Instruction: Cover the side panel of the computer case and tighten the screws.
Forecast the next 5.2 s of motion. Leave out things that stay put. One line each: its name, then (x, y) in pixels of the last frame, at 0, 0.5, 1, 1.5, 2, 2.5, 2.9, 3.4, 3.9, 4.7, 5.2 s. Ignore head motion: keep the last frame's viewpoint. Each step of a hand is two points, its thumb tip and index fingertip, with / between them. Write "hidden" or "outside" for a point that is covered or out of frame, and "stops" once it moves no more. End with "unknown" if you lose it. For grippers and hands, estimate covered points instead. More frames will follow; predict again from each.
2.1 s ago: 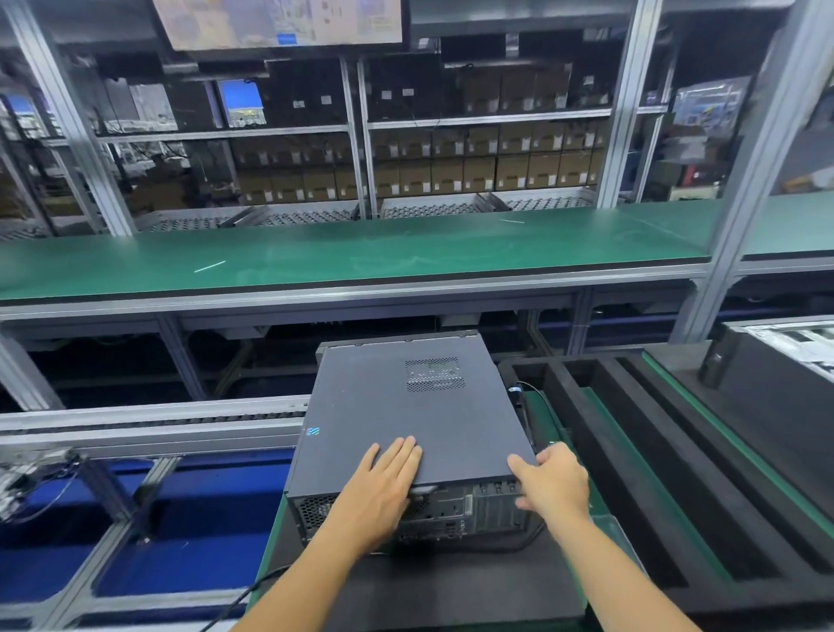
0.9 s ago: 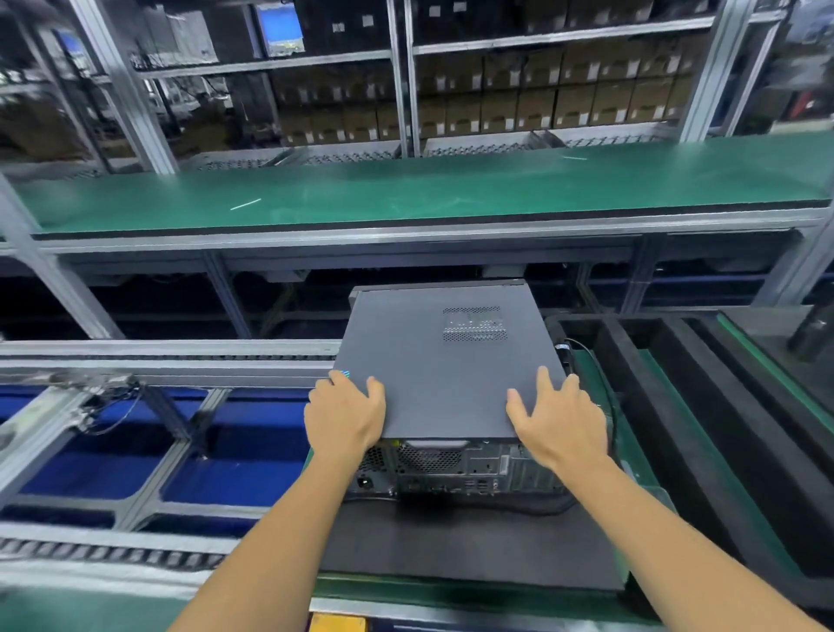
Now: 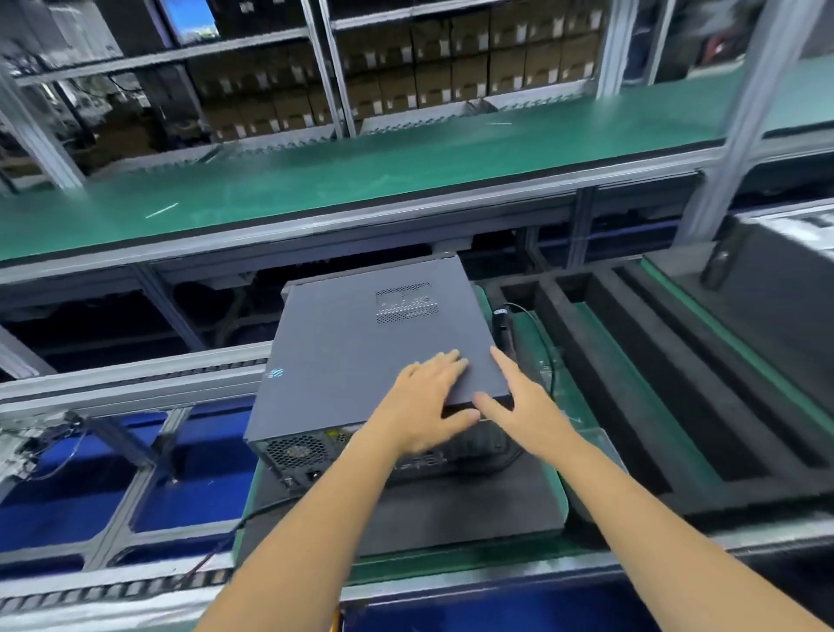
left hand: (476, 407)/(465, 357) (487, 392)/(485, 348) (393, 372)/(389, 368) (248, 377)/(262, 413) (270, 373)/(272, 408) (291, 378)/(286, 381) (276, 383)/(267, 388) (272, 360)/(269, 379) (259, 362)/(269, 389) (238, 372)/(254, 393) (260, 357)/(265, 378)
right hand: (474, 393)/(489, 346) (493, 395)/(491, 378) (472, 397)/(481, 339) (335, 428)/(337, 368) (307, 437)/(308, 374) (366, 429)/(365, 365) (367, 429)/(369, 366) (354, 427)/(363, 366) (481, 345)/(502, 351) (473, 338)/(485, 346) (482, 331)/(497, 343)

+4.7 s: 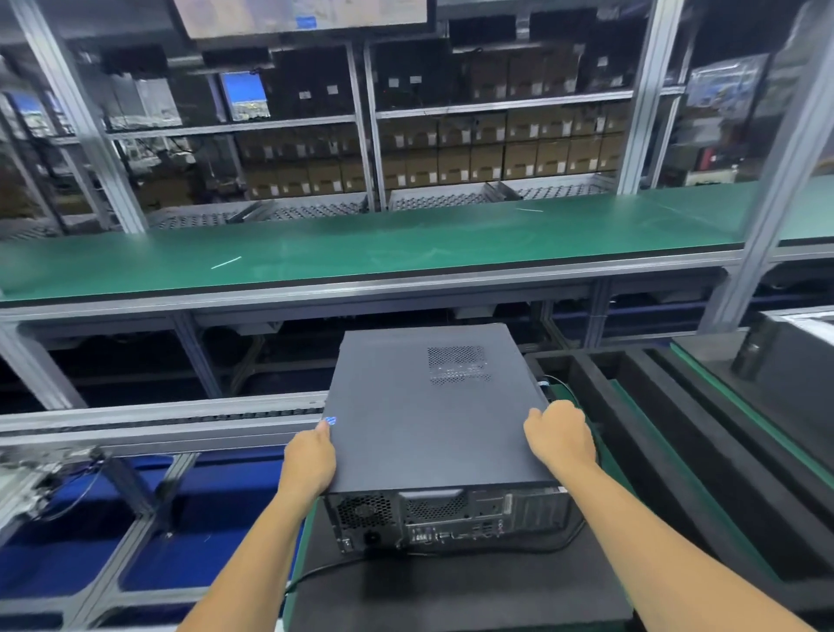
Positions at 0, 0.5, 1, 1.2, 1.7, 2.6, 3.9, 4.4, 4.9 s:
left hand: (315, 425)/(324, 447) (335, 412)/(333, 432) (329, 424)/(327, 438) (342, 414)/(333, 422) (361, 416)/(347, 392) (366, 408)/(351, 386) (407, 495)/(357, 426) (410, 491)/(352, 427) (383, 485)/(342, 442)
right hand: (540, 409)/(549, 418) (546, 403)/(558, 415) (540, 399)/(555, 400) (518, 399)/(534, 387) (507, 408)/(529, 383) (504, 408)/(524, 378) (483, 483)/(517, 416) (472, 484)/(521, 414) (503, 474)/(522, 419)

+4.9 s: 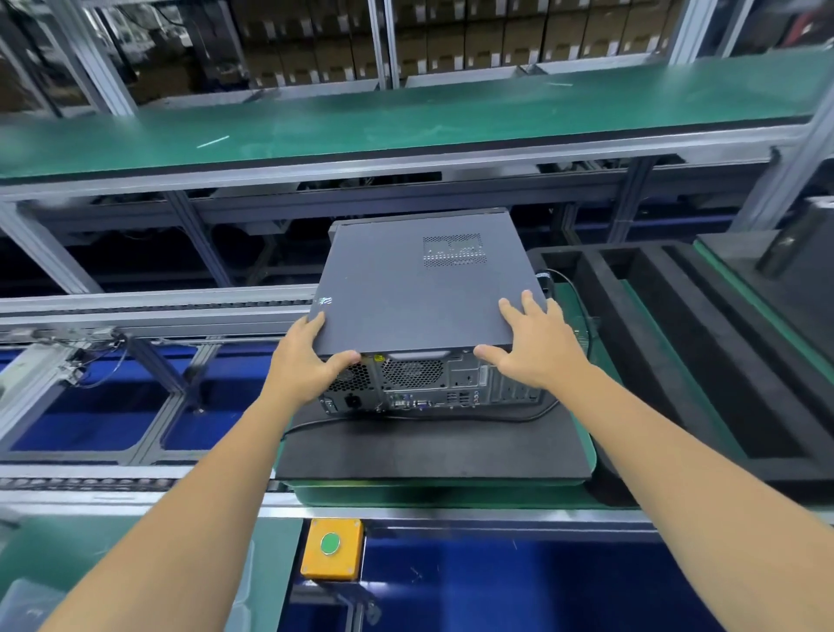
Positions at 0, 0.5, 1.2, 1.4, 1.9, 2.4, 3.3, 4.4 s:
left hand: (356, 350)/(318, 311) (368, 352)/(320, 317) (318, 345)/(303, 322) (314, 347)/(306, 325) (311, 346)/(305, 325) (312, 344)/(311, 321) (298, 343)/(304, 324) (364, 361)/(330, 364)
right hand: (475, 344)/(504, 295) (460, 345)/(503, 296) (496, 347)/(527, 296) (511, 346)/(530, 299) (515, 344)/(530, 300) (517, 318)/(524, 290) (499, 340)/(527, 291) (495, 352)/(529, 290)

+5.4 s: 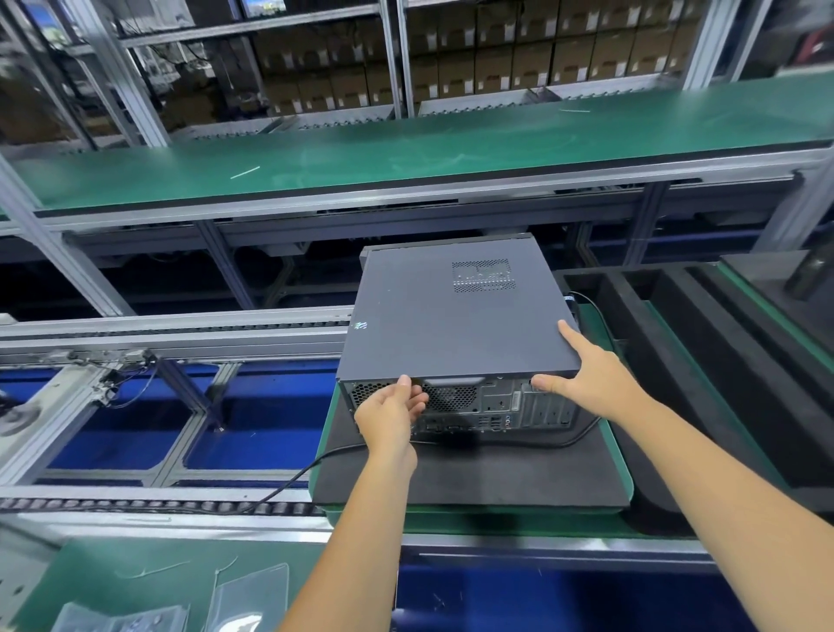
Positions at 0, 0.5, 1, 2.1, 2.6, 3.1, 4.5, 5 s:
left hand: (404, 380)/(413, 385) (403, 381)/(413, 387) (400, 368)/(414, 384) (403, 372)/(415, 384) (397, 371)/(420, 388) (394, 370)/(418, 389) (373, 357)/(343, 351) (372, 332)/(357, 352)
right hand: (531, 379)/(563, 318) (530, 375)/(564, 318) (531, 374)/(564, 319) (585, 385)/(586, 354) (575, 384)/(581, 361) (580, 382)/(579, 361) (508, 350)/(545, 328) (511, 367)/(534, 316)

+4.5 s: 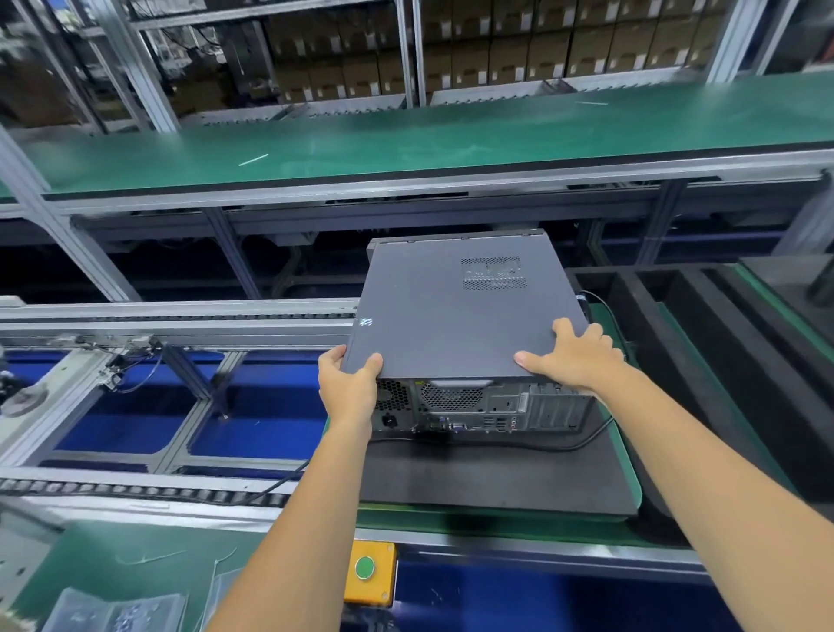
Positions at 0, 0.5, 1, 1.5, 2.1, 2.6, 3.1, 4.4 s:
gray computer side panel: (467, 304) (466, 300) (470, 303) (465, 310) (465, 324) (463, 318) stops
left hand: (377, 352)/(347, 344) (377, 326)/(361, 346) (367, 333)/(358, 349) (394, 304)/(377, 299) (453, 251)/(444, 252) (455, 236)/(440, 220) (452, 225)/(443, 237) (446, 221)/(445, 230)
right hand: (516, 349)/(555, 327) (519, 367)/(545, 315) (521, 370)/(547, 324) (460, 312)/(482, 291) (467, 241)/(482, 231) (456, 229)/(470, 236) (464, 226)/(471, 236) (489, 219)/(495, 224)

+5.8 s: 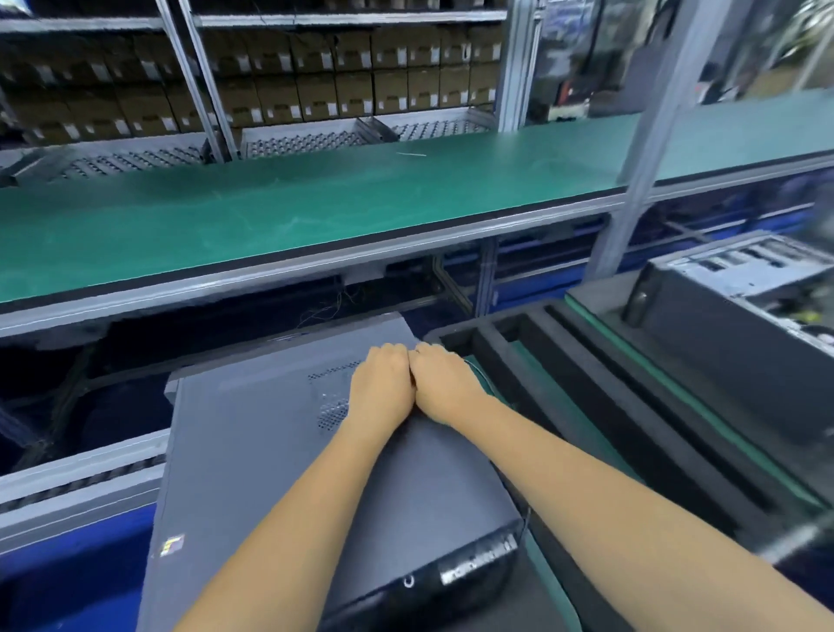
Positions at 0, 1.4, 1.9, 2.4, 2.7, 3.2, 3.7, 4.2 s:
black corded electric screwdriver: hidden (505, 417) (505, 417) (505, 417) (505, 417) (505, 417) (479, 417) (506, 372)
left hand: (398, 364)/(402, 365) (542, 481)/(553, 484) (557, 488)/(561, 488) (556, 443)/(571, 443) (569, 427)/(579, 424) (506, 352)/(520, 349) (457, 349)/(470, 350) (468, 338)/(479, 341)
right hand: (416, 370)/(409, 362) (581, 533)/(564, 522) (583, 528)/(569, 528) (574, 448)/(563, 442) (574, 424)/(569, 419) (498, 401)/(499, 400) (476, 417)/(447, 412) (497, 387)/(483, 371)

